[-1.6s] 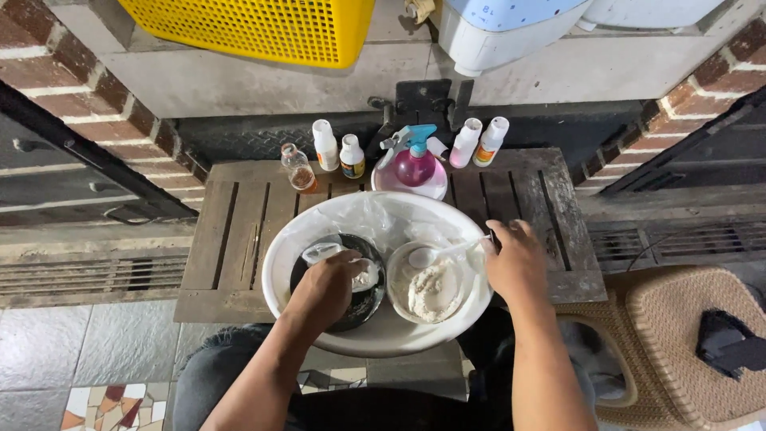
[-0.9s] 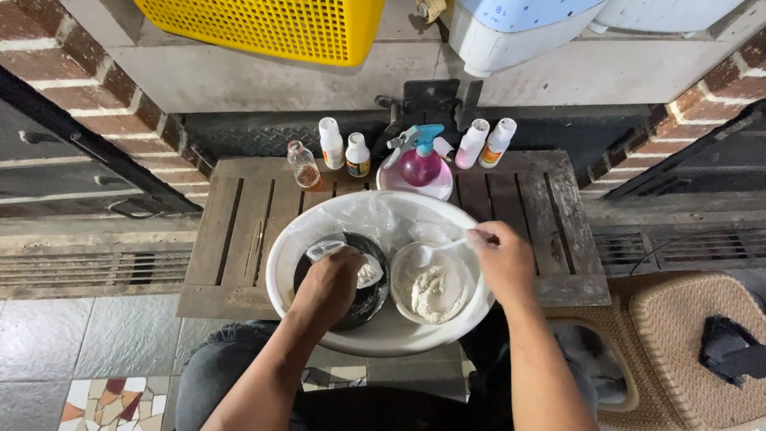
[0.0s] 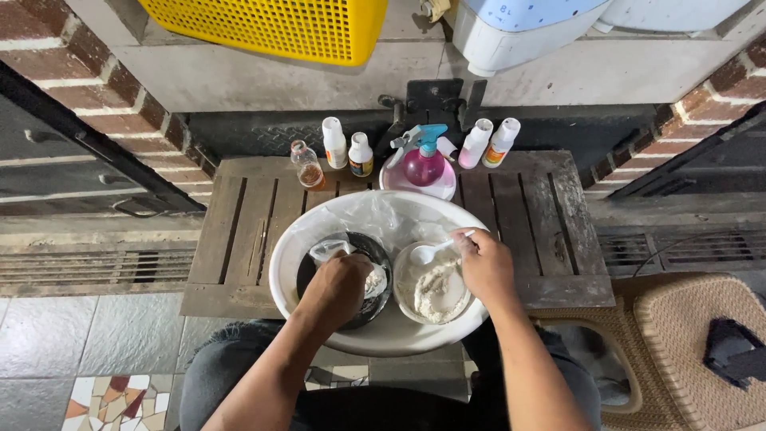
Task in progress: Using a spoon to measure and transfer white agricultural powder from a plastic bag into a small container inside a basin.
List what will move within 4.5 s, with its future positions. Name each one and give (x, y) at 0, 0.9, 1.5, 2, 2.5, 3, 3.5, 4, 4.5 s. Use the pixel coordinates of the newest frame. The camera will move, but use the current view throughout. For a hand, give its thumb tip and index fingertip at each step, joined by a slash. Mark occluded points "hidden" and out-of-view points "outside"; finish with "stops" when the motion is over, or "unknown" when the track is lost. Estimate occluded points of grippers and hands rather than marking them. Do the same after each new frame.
white plastic spoon: (439, 248) (434, 256) (432, 258) (440, 256) (384, 278) (425, 258) (416, 271) (414, 272) (431, 268)
left hand: (356, 274)/(362, 285) (361, 271)/(371, 273) (350, 273)/(359, 280) (354, 257)/(364, 266) (357, 262)/(365, 270) stops
right hand: (456, 238)/(450, 237) (447, 239)/(444, 240) (450, 238)/(447, 245) (459, 238)/(452, 255) (393, 278)/(388, 274) (425, 253)/(430, 253) (413, 267)/(412, 264) (416, 270)/(412, 266) (434, 257)/(434, 254)

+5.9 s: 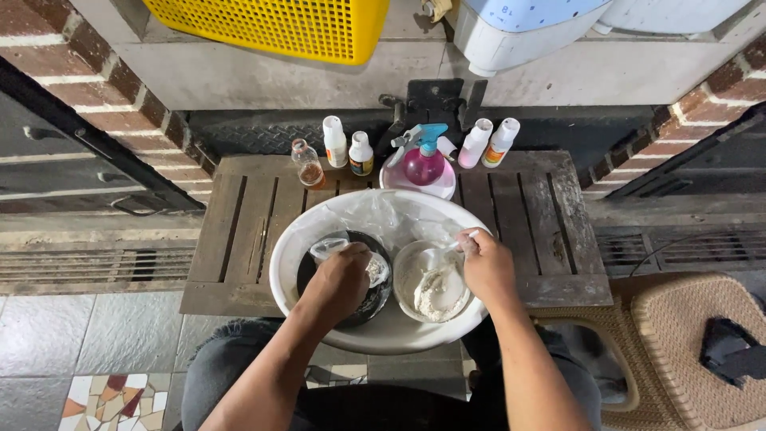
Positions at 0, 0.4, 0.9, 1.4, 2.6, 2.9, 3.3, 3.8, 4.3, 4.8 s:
white plastic spoon: (442, 255) (439, 254) (437, 252) (433, 256) (432, 259) (434, 258) (438, 253) (384, 275) (383, 284) (382, 282)
left hand: (366, 278)/(366, 265) (369, 275)/(368, 264) (368, 276)/(370, 265) (370, 275)/(374, 267) (356, 275)/(363, 278) (357, 268)/(366, 275) (357, 263)/(365, 267) (371, 272)/(374, 270) (363, 267)/(367, 269) (363, 278)/(372, 270)
right hand: (463, 237)/(459, 240) (457, 234)/(452, 236) (452, 234)/(447, 236) (452, 235)/(444, 238) (453, 236)/(445, 240) (457, 236)/(450, 249) (456, 238)/(445, 249) (399, 277)/(392, 277) (402, 290)/(395, 302) (389, 283)/(389, 285)

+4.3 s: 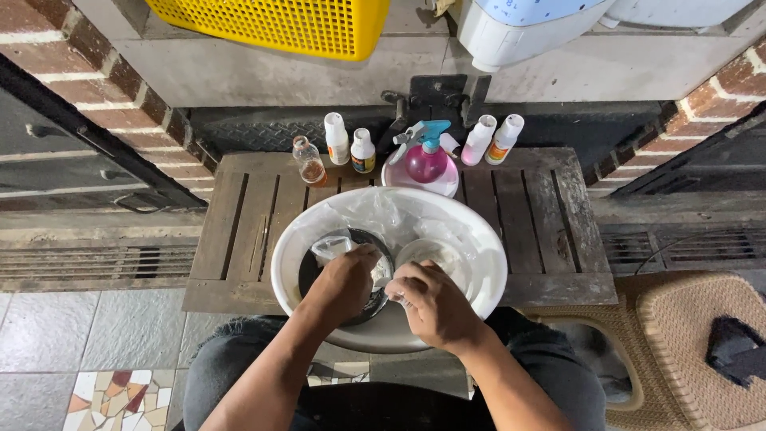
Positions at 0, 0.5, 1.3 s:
right hand: (404, 289)/(397, 301) (391, 282)/(391, 284) (400, 278)/(400, 276)

